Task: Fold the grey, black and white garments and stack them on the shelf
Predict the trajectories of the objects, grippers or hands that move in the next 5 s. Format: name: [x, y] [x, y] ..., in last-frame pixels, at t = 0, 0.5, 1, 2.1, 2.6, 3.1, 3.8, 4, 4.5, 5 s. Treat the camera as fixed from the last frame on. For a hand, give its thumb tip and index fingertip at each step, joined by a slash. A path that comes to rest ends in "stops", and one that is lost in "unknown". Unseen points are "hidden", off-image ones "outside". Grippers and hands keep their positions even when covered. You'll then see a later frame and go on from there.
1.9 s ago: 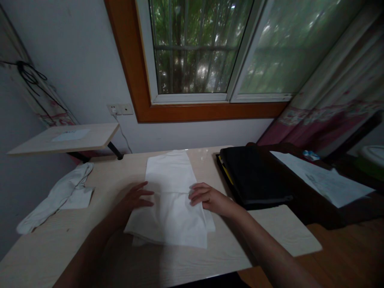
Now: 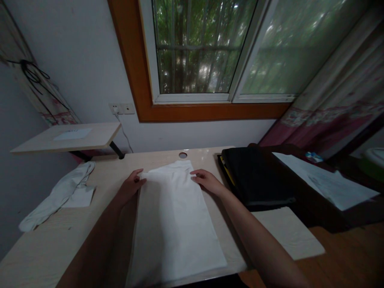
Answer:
white garment: [174, 218] [174, 218] [174, 218] [174, 218] [174, 218] [174, 218] [173, 206] [173, 208] [173, 210] [172, 206]
left hand: [146, 179]/[143, 171] [142, 177]/[143, 175] [140, 175]/[139, 175] [144, 179]/[140, 171] [145, 180]/[140, 170] [143, 178]/[141, 170] [141, 163]/[138, 157] [146, 164]/[142, 159] [150, 172]/[145, 162] [147, 169]/[139, 159]
right hand: [193, 179]/[191, 175] [195, 174]/[192, 173] [194, 175]/[193, 172] [192, 176]/[189, 175] [191, 176]/[189, 177] [192, 175]/[189, 176] [197, 160]/[193, 159] [192, 163]/[190, 160] [191, 176]/[188, 171] [192, 172]/[190, 163]

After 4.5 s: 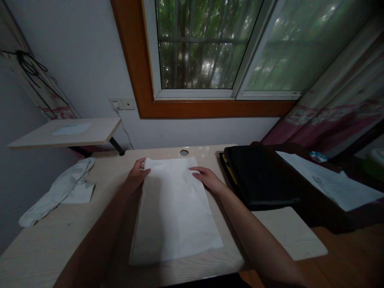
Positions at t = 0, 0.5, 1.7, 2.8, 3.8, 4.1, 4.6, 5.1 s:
right hand: [193, 174]/[190, 169] [194, 170]/[192, 161] [217, 233]/[201, 224] [178, 180]/[176, 169] [194, 183]/[194, 169] [194, 185]/[191, 171] [198, 186]/[192, 173] [196, 183]/[191, 172]

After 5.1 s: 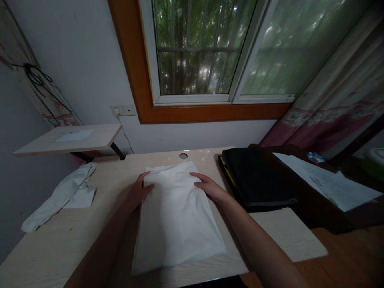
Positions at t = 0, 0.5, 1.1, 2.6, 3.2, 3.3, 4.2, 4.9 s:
white garment: [175, 214] [175, 210] [175, 210] [175, 210] [175, 209] [175, 209] [170, 154] [171, 189]
left hand: [152, 184]/[148, 173] [160, 182]/[164, 172] [154, 181]/[153, 171] [147, 204]/[147, 193] [152, 193]/[145, 181] [152, 194]/[146, 181] [146, 156]/[133, 140] [142, 206]/[142, 184]
right hand: [195, 185]/[189, 175] [187, 178]/[183, 168] [188, 179]/[186, 170] [202, 194]/[200, 182] [196, 193]/[195, 179] [196, 193]/[194, 179] [200, 156]/[199, 150] [198, 190]/[195, 178]

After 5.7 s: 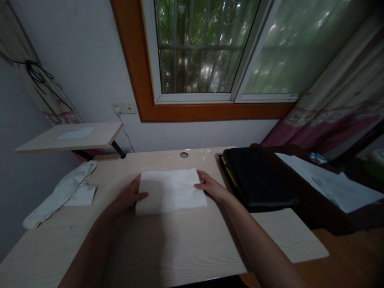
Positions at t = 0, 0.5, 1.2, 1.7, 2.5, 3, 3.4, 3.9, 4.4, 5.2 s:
white garment: [170, 191] [171, 200] [171, 200] [171, 201] [172, 200] [171, 198] stops
left hand: [148, 192]/[143, 175] [145, 191]/[139, 176] [146, 199]/[151, 187] [147, 194]/[149, 193] [148, 198]/[142, 179] [147, 193]/[138, 175] [150, 192]/[139, 174] [147, 186]/[138, 172] [143, 181]/[134, 171] [167, 192]/[167, 180]
right hand: [195, 187]/[195, 173] [197, 186]/[195, 178] [198, 195]/[198, 194] [197, 188]/[195, 185] [196, 183]/[196, 174] [196, 178]/[198, 172] [196, 180]/[197, 172] [196, 177]/[198, 171] [198, 174]/[199, 169] [174, 193]/[175, 180]

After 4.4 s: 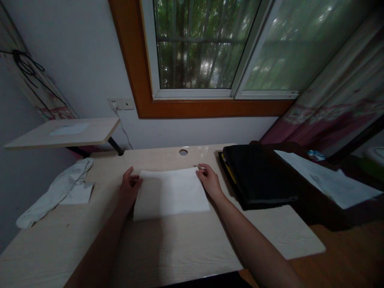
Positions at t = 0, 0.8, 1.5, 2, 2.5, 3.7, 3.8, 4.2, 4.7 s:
left hand: [142, 179]/[132, 168] [166, 190]/[166, 178] [144, 186]/[146, 176] [136, 185]/[138, 175] [135, 188]/[144, 177] [146, 210]/[154, 197] [147, 218]/[154, 201] [138, 216]/[151, 205] [132, 214]/[146, 205]
right hand: [198, 172]/[199, 166] [174, 191]/[174, 177] [194, 182]/[195, 171] [205, 175]/[201, 170] [198, 181]/[192, 174] [196, 188]/[190, 182] [193, 201]/[186, 193] [203, 214]/[195, 204] [209, 210]/[201, 205]

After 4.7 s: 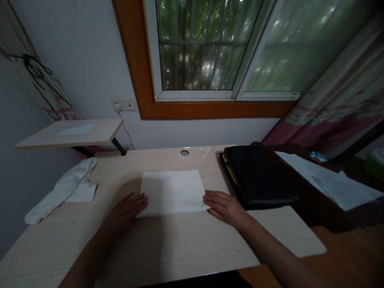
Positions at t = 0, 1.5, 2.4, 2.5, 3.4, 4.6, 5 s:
white garment: [172, 192] [171, 203] [171, 204] [171, 204] [171, 204] [172, 189] [172, 191]
left hand: [134, 212]/[148, 203] [166, 193]/[167, 181] [134, 186]/[135, 178] [137, 186]/[137, 178] [141, 185]/[138, 178] [145, 196]/[145, 191] [146, 202]/[148, 201]
right hand: [210, 209]/[202, 204] [175, 192]/[176, 178] [206, 178]/[202, 174] [204, 180]/[200, 175] [181, 232]/[179, 221] [194, 187]/[191, 181] [195, 187]/[188, 183]

